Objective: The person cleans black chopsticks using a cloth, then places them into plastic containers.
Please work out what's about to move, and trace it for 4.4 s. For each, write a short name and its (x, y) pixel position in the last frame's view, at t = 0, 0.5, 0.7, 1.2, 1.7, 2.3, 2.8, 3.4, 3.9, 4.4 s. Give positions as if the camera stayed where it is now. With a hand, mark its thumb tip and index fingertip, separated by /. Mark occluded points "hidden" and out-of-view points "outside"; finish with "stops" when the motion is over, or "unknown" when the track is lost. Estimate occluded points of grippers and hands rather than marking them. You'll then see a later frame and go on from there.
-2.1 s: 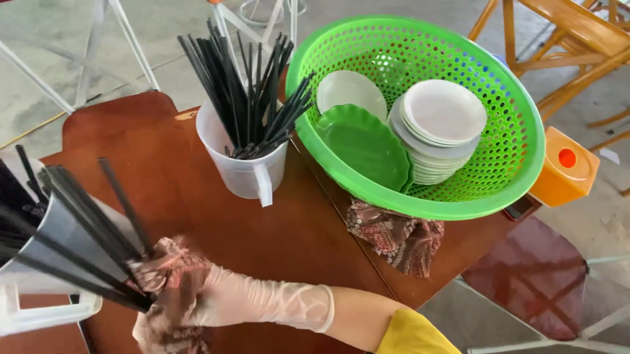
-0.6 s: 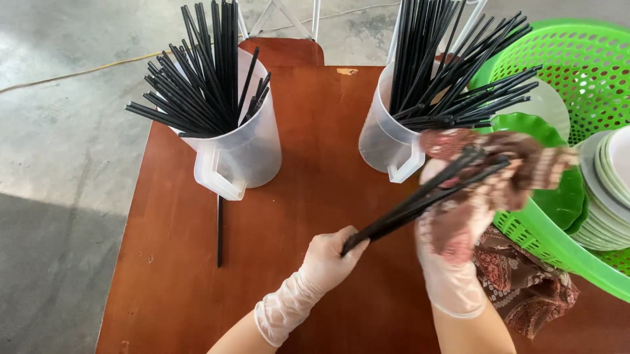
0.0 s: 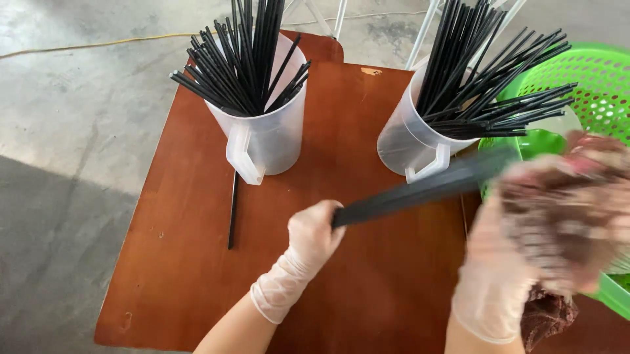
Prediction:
brown patterned cloth: (566, 206) (358, 221) (396, 208) (521, 207) (599, 257) (341, 211) (514, 194) (533, 183) (370, 204) (362, 204)
bundle of black chopsticks: (418, 189) (407, 152) (425, 159) (455, 208) (427, 191) (374, 148) (452, 216) (403, 195) (396, 183) (379, 183)
left hand: (349, 220)/(341, 211) (338, 206)/(337, 200) (353, 222)/(347, 207) (376, 238)/(370, 226) (358, 229)/(355, 223) (354, 222)/(359, 218) (394, 253)/(386, 253) (366, 239)/(357, 236) (358, 220)/(361, 199) (356, 223)/(324, 163)
right hand: (507, 174)/(555, 154) (340, 196)/(345, 188) (385, 177)/(386, 174) (531, 175)/(562, 159) (595, 155)/(605, 149) (351, 195)/(344, 191) (543, 185)/(507, 159) (496, 189)/(533, 155) (357, 209)/(362, 186) (347, 208)/(354, 188)

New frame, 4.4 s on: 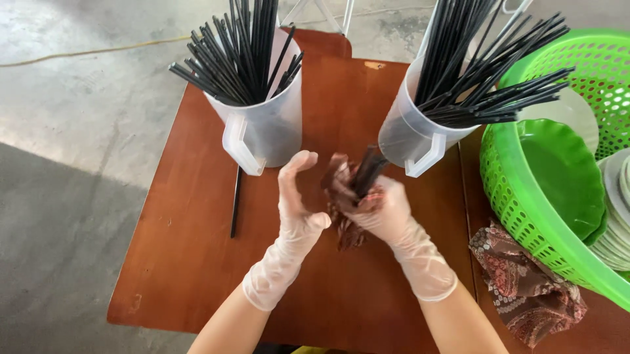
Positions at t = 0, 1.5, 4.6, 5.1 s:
brown patterned cloth: (348, 197) (338, 215) (348, 195) (387, 176)
bundle of black chopsticks: (364, 177) (461, 58) hidden hidden
left hand: (337, 213)/(309, 156) outside/(472, 2) unknown
right hand: (333, 201)/(340, 182) (324, 207)/(328, 189) (343, 190)/(344, 175) (398, 172)/(387, 143)

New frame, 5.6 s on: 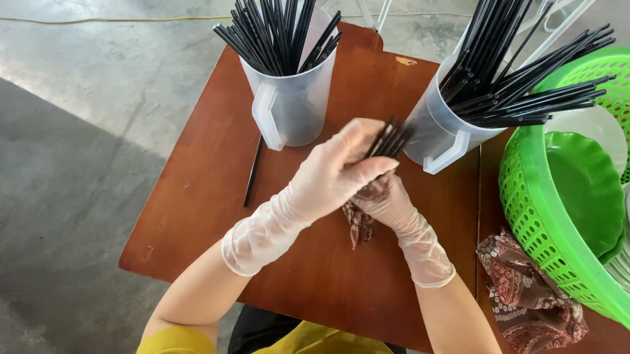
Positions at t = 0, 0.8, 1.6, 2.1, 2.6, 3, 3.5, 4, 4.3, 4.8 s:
brown patterned cloth: (364, 206) (352, 177) (493, 172) (388, 191) (570, 201) (344, 193) (458, 198) (421, 178) (406, 170) (374, 200)
bundle of black chopsticks: (384, 149) (349, 134) (426, 194) (392, 167) (443, 221) (359, 191) (434, 219) (420, 241) (359, 151) (404, 152)
left hand: (383, 167)/(384, 143) (344, 200)/(348, 198) (372, 239)/(370, 241) (359, 223)/(362, 220) (370, 239)/(363, 237) (346, 224)/(350, 224) (371, 243)/(362, 242) (371, 242)/(363, 236) (348, 202)/(339, 199) (359, 227)/(348, 208)
right hand: (347, 189)/(354, 157) (339, 189)/(337, 185) (501, 173)/(472, 175) (374, 184)/(385, 169) outside/(629, 198) (332, 214)/(334, 191) (449, 202)/(442, 181) (616, 231)/(588, 198) (366, 209)/(364, 202) (342, 191)/(347, 186)

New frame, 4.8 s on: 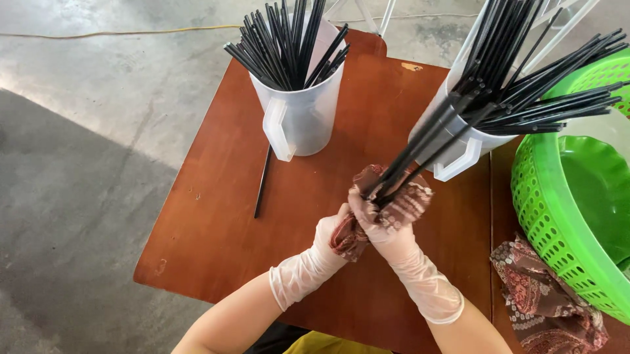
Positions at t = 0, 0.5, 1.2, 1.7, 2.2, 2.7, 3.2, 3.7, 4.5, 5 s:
brown patterned cloth: (384, 206) (513, 196) (529, 178) (387, 195) (518, 203) (448, 204) (384, 204) (489, 192) (409, 214) (403, 215)
bundle of black chopsticks: (413, 157) (445, 219) (377, 171) (397, 168) (448, 230) (415, 205) (412, 161) (457, 209) (433, 200) (423, 201)
left hand: (367, 233)/(356, 213) (382, 244)/(377, 233) (359, 211)/(363, 222) (364, 224)/(360, 232) (386, 245)/(375, 240) (380, 238)/(370, 229) (362, 227)/(365, 223) (381, 246)/(378, 233) (375, 253)/(371, 226) (366, 241)/(370, 204)
right hand: (351, 198)/(357, 192) (513, 185)/(510, 175) (509, 180)/(505, 149) (376, 180)/(395, 168) (555, 216)/(524, 190) (563, 201)/(580, 166) (358, 202)/(373, 185) (493, 179)/(500, 183) (382, 215)/(391, 207) (385, 210)/(399, 202)

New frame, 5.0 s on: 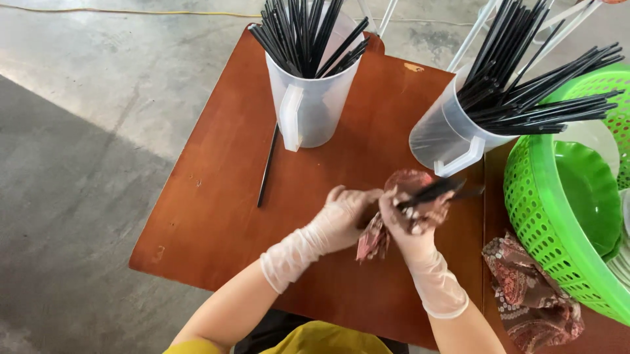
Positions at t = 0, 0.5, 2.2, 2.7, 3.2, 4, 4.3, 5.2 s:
brown patterned cloth: (406, 206) (369, 233) (342, 221) (345, 220) (339, 223) (340, 222) (345, 217) (349, 222)
bundle of black chopsticks: (425, 194) (398, 184) (508, 63) hidden hidden hidden hidden hidden
large bunch of black chopsticks: (517, 81) (517, 81) (517, 81) (517, 81) (517, 81) (534, 83) (544, 87) (526, 92)
left hand: (370, 231)/(376, 196) (424, 221)/(439, 154) outside (516, 6)/(516, 0) (485, 131)/(453, 36) (512, 148)/(523, 45) (513, 148)/(537, 50) outside
right hand: (388, 202)/(404, 194) (408, 191)/(419, 169) (338, 215)/(338, 202) (340, 216)/(337, 200) (338, 220)/(340, 204) (336, 213)/(337, 198) (342, 208)/(339, 200) (347, 217)/(343, 206)

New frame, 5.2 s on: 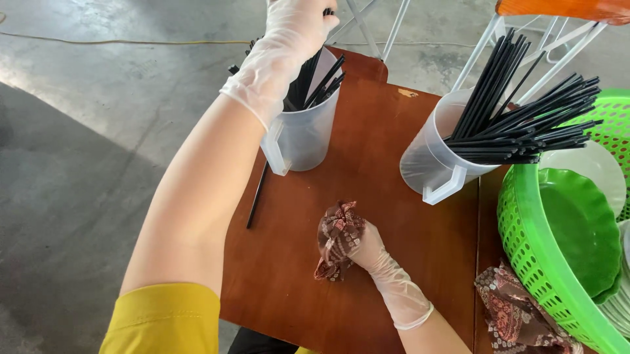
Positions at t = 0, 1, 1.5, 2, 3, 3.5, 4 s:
brown patterned cloth: (339, 239) (366, 228) (363, 256) (385, 243) (373, 222) (443, 165) (396, 184)
bundle of black chopsticks: (307, 69) (353, 138) (392, 196) (447, 197) (441, 178) (383, 208) (414, 153)
right hand: (336, 234)/(333, 222) (353, 215)/(356, 202) (332, 197)/(342, 183) (355, 199)/(369, 181) (358, 215)/(386, 195) (454, 161)/(429, 156) (385, 173)/(394, 170)

